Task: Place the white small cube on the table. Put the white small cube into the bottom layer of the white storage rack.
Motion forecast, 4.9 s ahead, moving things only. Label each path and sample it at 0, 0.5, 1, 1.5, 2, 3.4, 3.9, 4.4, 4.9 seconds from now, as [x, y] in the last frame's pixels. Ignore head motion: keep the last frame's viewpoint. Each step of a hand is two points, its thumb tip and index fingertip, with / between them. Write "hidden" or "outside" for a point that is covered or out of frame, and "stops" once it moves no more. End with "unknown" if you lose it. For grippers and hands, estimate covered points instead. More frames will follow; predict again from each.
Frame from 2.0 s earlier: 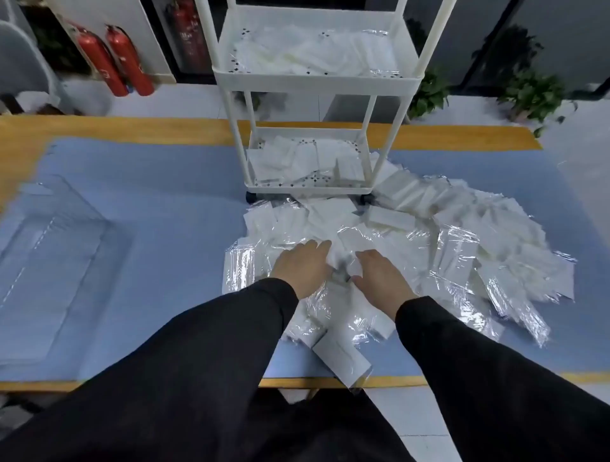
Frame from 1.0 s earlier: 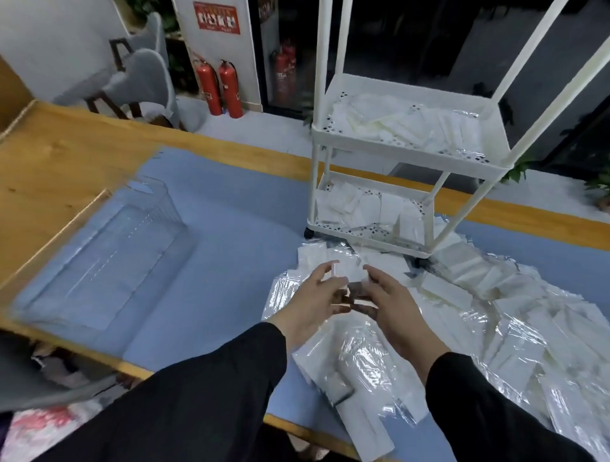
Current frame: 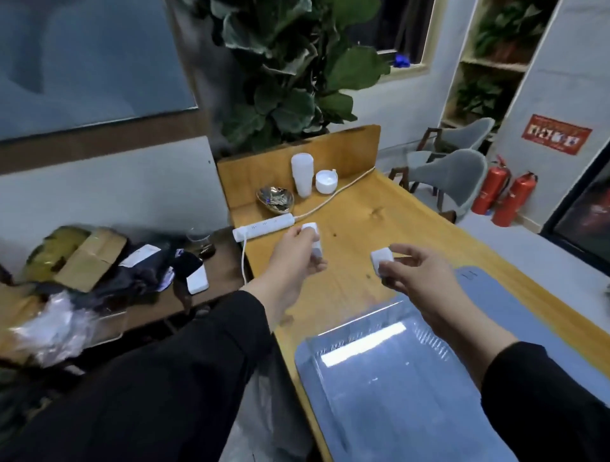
larger white cube charger: [312, 238] [272, 234] [277, 235] [283, 228] hidden hidden hidden hidden hidden
smaller white cube charger: [382, 259] [311, 242] [292, 239] [292, 240] [292, 240] hidden hidden hidden hidden
left hand: [314, 238]/[317, 235] [282, 239]/[271, 237] [283, 240]/[273, 237] [354, 212]/[359, 206] outside outside outside outside outside
right hand: [380, 267]/[386, 252] [308, 237]/[312, 231] [294, 235]/[296, 235] [367, 224]/[367, 223] outside outside outside outside outside

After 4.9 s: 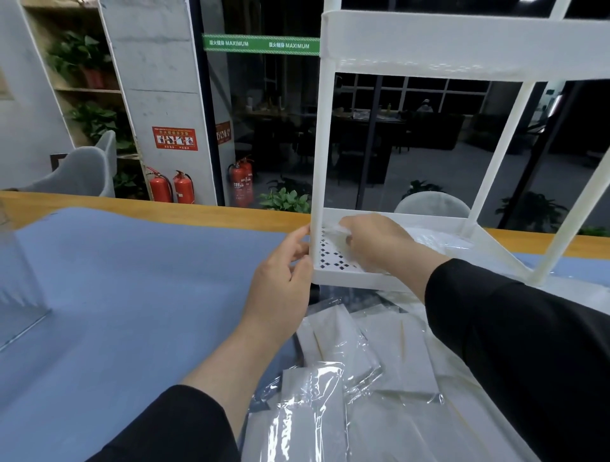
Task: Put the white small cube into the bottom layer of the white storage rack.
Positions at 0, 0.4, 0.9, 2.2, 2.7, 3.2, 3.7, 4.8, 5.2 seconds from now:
bunch of wrapped white packets: [339, 235] [424, 213] [430, 288] hidden hidden hidden hidden hidden hidden
small bunch of wrapped white packets: [434, 240] [434, 240] hidden [399, 246] [391, 243] [382, 245] [364, 246] [371, 193] [388, 302]
left hand: [302, 254]/[318, 224] [296, 226]/[301, 256] [426, 307]/[405, 322] [368, 315]/[362, 280] [368, 318]/[362, 292] [367, 320]/[364, 296] [353, 311]/[355, 293] [347, 306]/[346, 291] [339, 295]/[335, 257]
right hand: [359, 233]/[351, 238] [437, 210]/[427, 208] [442, 303]/[448, 320] [414, 270]/[448, 229] [415, 259]/[430, 243] [430, 253]/[419, 236] [369, 238]/[413, 227] [400, 208]/[389, 201] [434, 324]/[390, 297]

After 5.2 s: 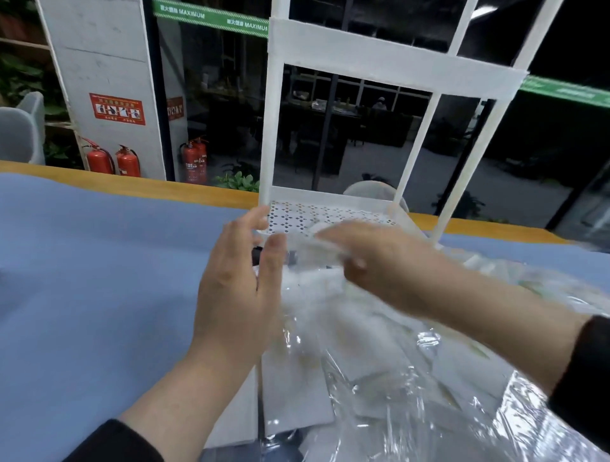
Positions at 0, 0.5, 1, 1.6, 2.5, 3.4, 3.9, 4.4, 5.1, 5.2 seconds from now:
small bunch of wrapped white packets: [313, 250] [349, 315] [349, 315] [349, 315] hidden hidden hidden hidden hidden hidden
wrapped white packet: [332, 231] [332, 231] [330, 232] [357, 178] hidden hidden hidden hidden hidden hidden
large bunch of wrapped white packets: hidden hidden hidden hidden hidden [379, 81] [381, 71] [393, 52] [391, 49] [398, 47]
left hand: [272, 234]/[273, 213] [327, 305]/[336, 311] [322, 295]/[324, 288] [296, 264]/[299, 245] [340, 40]/[333, 48] [363, 53]/[313, 72] [373, 33]/[362, 74] [406, 30]/[366, 62] [401, 31]/[380, 40] [391, 33]/[381, 33]
right hand: [345, 266]/[315, 247] [358, 229]/[360, 223] [336, 240]/[351, 233] [371, 177]/[368, 179] [547, 26]/[513, 23] [393, 67]/[419, 80] [396, 79]/[397, 77] [406, 23]/[398, 42] [383, 24]/[385, 59] [389, 10]/[388, 57]

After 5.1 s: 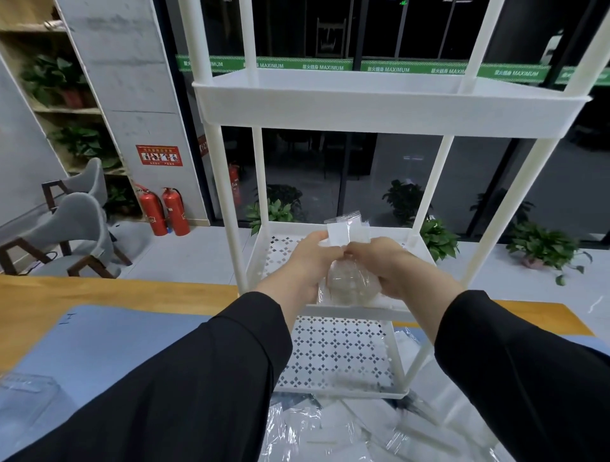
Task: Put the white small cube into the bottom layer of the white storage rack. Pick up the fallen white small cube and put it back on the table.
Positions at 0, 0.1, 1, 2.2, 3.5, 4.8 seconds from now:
large bunch of wrapped white packets: [347, 262] [353, 262] [388, 256] [418, 278] hidden hidden
small bunch of wrapped white packets: hidden hidden [324, 278] [328, 252] hidden hidden
left hand: [352, 256]/[342, 238] [346, 252]/[344, 232] [311, 310]/[297, 264] [344, 258]/[329, 248] outside outside
right hand: [337, 251]/[345, 262] [337, 251]/[346, 264] [379, 245]/[394, 247] [409, 263]/[409, 263] outside outside

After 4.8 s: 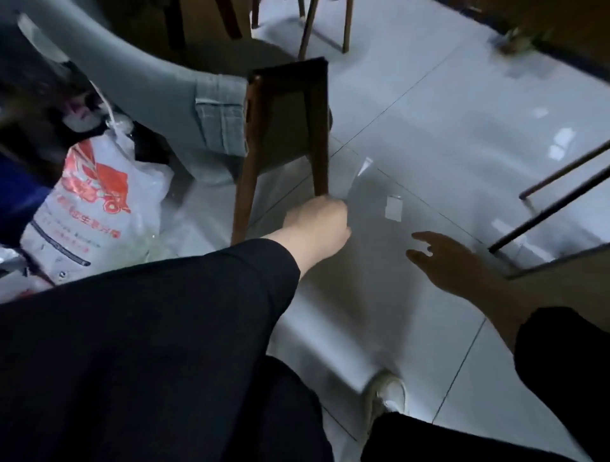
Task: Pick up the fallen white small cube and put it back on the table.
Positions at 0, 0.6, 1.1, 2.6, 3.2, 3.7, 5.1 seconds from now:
wrapped white packet with toothpick: [394, 208] [394, 208] [394, 208] [389, 209] [380, 216] [357, 213] [306, 205]
left hand: [346, 221]/[339, 219] [337, 237]/[331, 237] [354, 242]/[348, 237] [348, 242]/[344, 234] [345, 235]/[342, 228] [334, 234]/[331, 226] [295, 194]/[293, 192]
right hand: [407, 251]/[411, 235] [390, 248]/[396, 232] [394, 247]/[397, 235] [391, 231]/[389, 217] [382, 232]/[384, 233] [360, 224]/[362, 221] [326, 198]/[317, 199]

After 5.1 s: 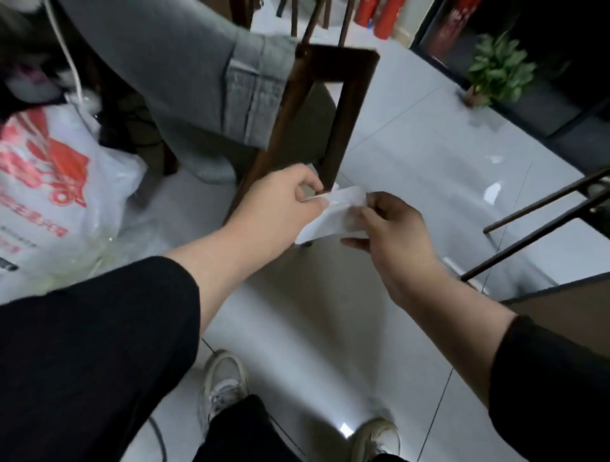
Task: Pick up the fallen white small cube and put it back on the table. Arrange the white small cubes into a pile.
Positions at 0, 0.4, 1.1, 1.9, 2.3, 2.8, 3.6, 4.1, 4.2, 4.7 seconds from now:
wrapped white packet with toothpick: [334, 213] [503, 2] hidden hidden hidden hidden hidden hidden hidden hidden
left hand: [326, 199]/[322, 197] outside unknown
right hand: [358, 208]/[347, 207] outside unknown

